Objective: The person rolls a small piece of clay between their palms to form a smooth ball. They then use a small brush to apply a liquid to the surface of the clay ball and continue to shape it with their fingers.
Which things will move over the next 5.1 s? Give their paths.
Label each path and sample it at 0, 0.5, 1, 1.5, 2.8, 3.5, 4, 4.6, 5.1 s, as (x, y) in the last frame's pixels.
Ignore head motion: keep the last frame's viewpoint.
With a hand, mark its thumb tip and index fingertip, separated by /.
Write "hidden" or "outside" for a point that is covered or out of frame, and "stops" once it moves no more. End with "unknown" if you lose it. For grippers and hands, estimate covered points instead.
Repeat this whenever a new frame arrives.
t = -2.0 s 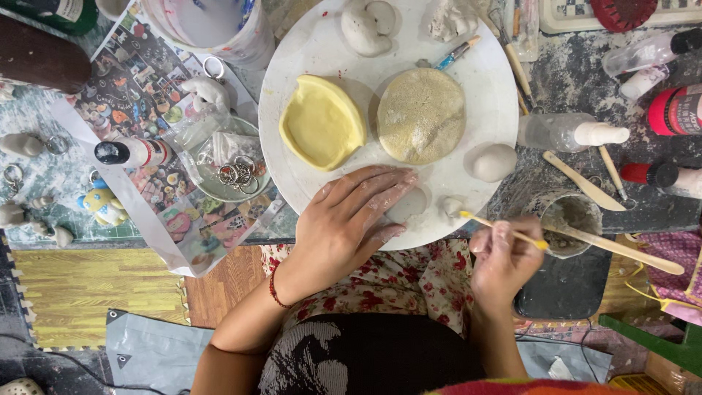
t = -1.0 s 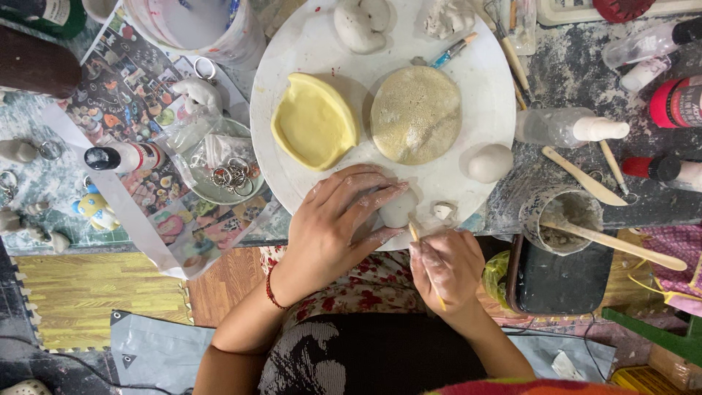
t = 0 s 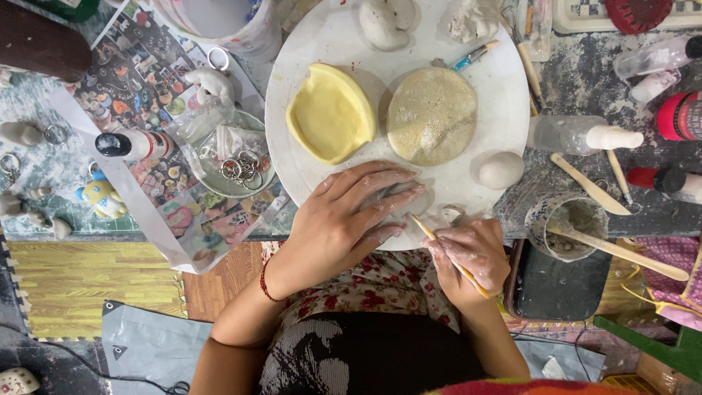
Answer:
yellow-handled small brush: (450, 256) (441, 253) (486, 265) (499, 238) (517, 229) (549, 251) (525, 229) (557, 265) (576, 271)
round white turntable: (397, 118) (397, 118) (397, 118) (394, 125) (394, 148) (389, 148) (388, 146) stops
slightly flattened grey clay ball: (404, 202) (404, 201) (409, 199) (460, 201) (330, 164) stops
left hand: (397, 234)/(416, 190) (389, 228)/(414, 189) (404, 242)/(414, 189) (442, 227)/(470, 197) (460, 253)/(479, 232) (425, 231)/(439, 194) (430, 233)/(446, 208) (493, 256)/(474, 198) (462, 230)/(473, 183)
right hand: (430, 241)/(435, 242) (421, 238)/(437, 242) (469, 247)/(483, 252) (485, 224)/(494, 225) (504, 227)/(507, 220) (541, 247)/(543, 242) (515, 226)/(522, 220) (559, 251)/(560, 248) (570, 266)/(570, 249)

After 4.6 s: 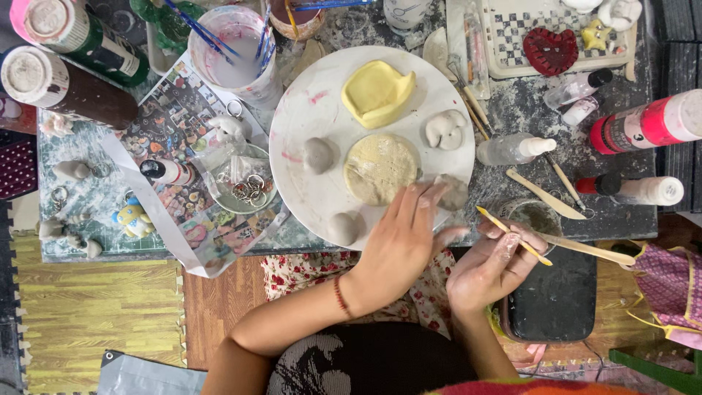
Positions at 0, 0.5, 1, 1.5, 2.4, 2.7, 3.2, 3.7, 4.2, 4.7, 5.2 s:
yellow-handled small brush: (513, 236) (522, 233) (474, 232) (490, 238) (521, 249) (453, 211) (429, 177) (435, 150) (442, 122) stops
egg-shaped grey clay ball: (347, 227) (347, 227) (347, 227) (347, 227) (347, 227) (347, 227) (339, 235) (341, 235) (375, 237) (421, 229) (428, 225)
rough grey clay lump: (451, 192) (451, 192) (451, 192) (490, 201) (480, 207) stops
left hand: (459, 230)/(437, 180) (434, 213)/(436, 169) (422, 209)/(433, 186) (440, 204)/(458, 165) (439, 215)/(450, 177) (355, 251)/(362, 198) (340, 257)/(350, 214) (345, 256)/(350, 214) (378, 259)/(380, 219) (426, 245)/(420, 213) (436, 241)/(428, 208)
right hand: (517, 227)/(517, 226) (522, 233)/(521, 221) (451, 218)/(469, 222) (477, 213)/(516, 226) (511, 235)/(504, 228) (448, 220)/(452, 208) (424, 203)/(425, 177) (421, 188)/(429, 178) (513, 212)/(521, 211) (547, 228)/(561, 217) (540, 222)/(547, 215)

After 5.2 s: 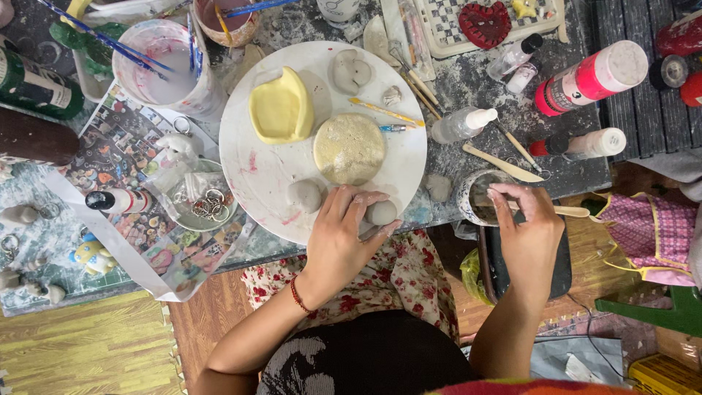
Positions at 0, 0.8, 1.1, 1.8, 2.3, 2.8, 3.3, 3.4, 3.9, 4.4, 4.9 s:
yellow-handled small brush: (387, 112) (387, 112) (387, 112) (387, 112) (387, 112) (387, 112) (387, 112) hidden hidden hidden (364, 102)
slightly flattened grey clay ball: (305, 195) (305, 195) (305, 195) (305, 195) (305, 195) (293, 197) (344, 182) (347, 170) (335, 158) (339, 156) (274, 99)
egg-shaped grey clay ball: (381, 213) (381, 212) (382, 213) (386, 210) (381, 208) hidden hidden hidden (360, 209) stops
left hand: (395, 227)/(380, 195) (395, 228)/(380, 196) (394, 227)/(379, 196) (398, 224)/(382, 190) (392, 225)/(375, 190) (313, 218)/(279, 175) (325, 234)/(288, 164) (330, 227)/(297, 155) (296, 169)/(315, 90) (329, 169)/(331, 82) (246, 104)/(271, 52)
right hand: (495, 193)/(500, 185) (457, 187)/(462, 182) (452, 186)/(458, 182) (488, 194)/(493, 185) (453, 195)/(458, 184) (336, 231)/(333, 204) (331, 206)/(331, 161) (344, 192)/(333, 146) (341, 222)/(396, 127) (350, 206)/(372, 128) (367, 113)/(374, 98)

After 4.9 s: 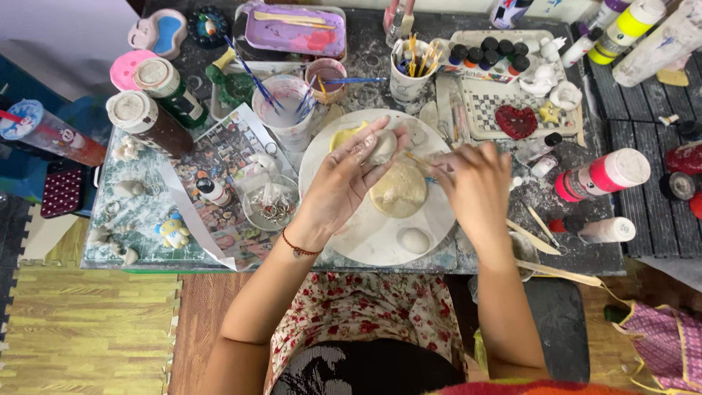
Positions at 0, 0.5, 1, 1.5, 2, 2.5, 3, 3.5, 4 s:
yellow-handled small brush: (430, 165) (445, 133) (468, 86) (503, 11) (566, 82) (589, 88) (624, 79) (528, 76) (621, 46)
slightly flattened grey clay ball: (378, 147) (328, 153) (227, 113) (346, 6) (421, 58) (456, 99) (461, 69) (459, 75) (463, 68)
left hand: (368, 143)/(386, 119) (326, 161)/(323, 126) (243, 126)/(210, 89) (313, 4)/outside (411, 55)/outside (446, 69)/(485, 37) (450, 86)/(493, 39) (440, 68)/(480, 61) (457, 86)/(483, 32)
right hand: (431, 172)/(438, 163) (418, 158)/(426, 147) (292, 106)/(295, 98) (534, 5)/(523, 10) (590, 66)/(588, 63) (619, 84)/(599, 81) (645, 75)/(630, 71) (467, 75)/(517, 66) (557, 14)/(599, 35)

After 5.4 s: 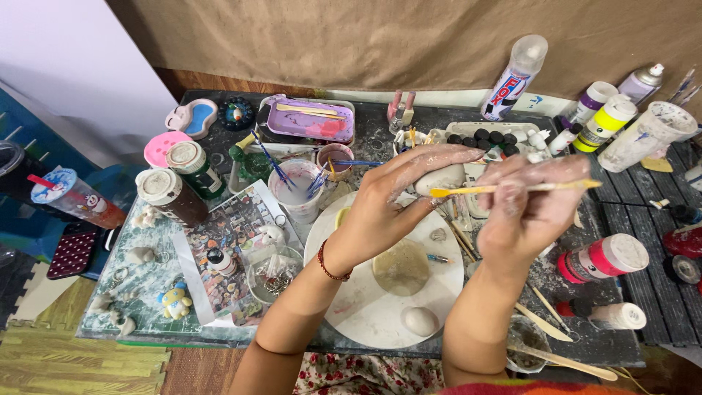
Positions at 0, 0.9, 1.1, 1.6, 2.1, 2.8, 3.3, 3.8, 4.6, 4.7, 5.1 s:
yellow-handled small brush: (516, 188) (549, 172) (511, 166) (549, 165) (506, 179) (522, 182) (521, 175) (543, 167) (552, 168) (545, 178) (539, 194)
left hand: (438, 202)/(467, 154) (433, 191)/(464, 147) (438, 190)/(466, 144) (432, 187)/(464, 143) (440, 192)/(460, 142) (433, 193)/(463, 147) (439, 194)/(464, 146) (452, 191)/(463, 140) (455, 200)/(470, 153) (455, 200)/(471, 153) (441, 199)/(455, 135)
right hand: (519, 179)/(536, 176) (551, 159)/(558, 155) (514, 165)/(524, 166) (542, 154)/(551, 157) (520, 174)/(531, 172) (526, 172)/(539, 170) (522, 174)/(532, 173) (537, 166)/(549, 164) (549, 162)/(557, 168) (548, 167)/(557, 170) (544, 182)/(564, 173)

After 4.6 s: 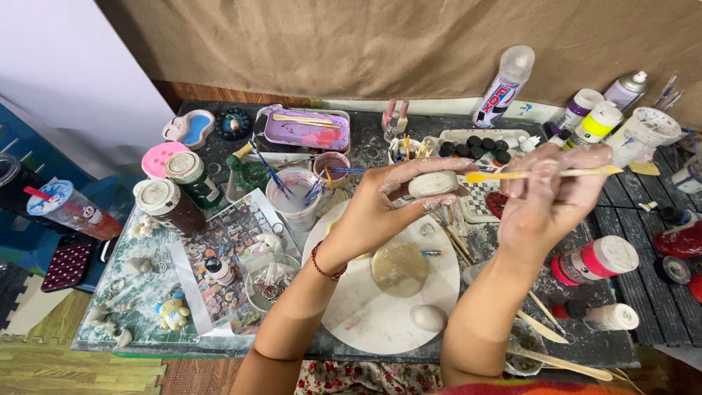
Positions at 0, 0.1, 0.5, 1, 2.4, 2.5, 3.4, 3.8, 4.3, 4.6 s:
yellow-handled small brush: (543, 173) (536, 183) (532, 199) (519, 185) (501, 199) (517, 186) (501, 200) (503, 190) (532, 179) (532, 191)
left hand: (450, 205)/(464, 159) (449, 205)/(464, 159) (436, 204)/(449, 142) (437, 196)/(429, 163) (419, 194)/(435, 136) (423, 192)/(432, 135) (431, 197)/(444, 150) (435, 197)/(446, 156) (434, 194)/(434, 156) (436, 193)/(439, 155)
right hand: (540, 167)/(548, 173) (539, 173)/(548, 175) (535, 187)/(555, 178) (521, 186)/(537, 179) (504, 198)/(525, 191) (507, 191)/(525, 184) (508, 194)/(522, 189) (513, 185)/(526, 183) (550, 170)/(540, 175) (546, 182)/(546, 183)

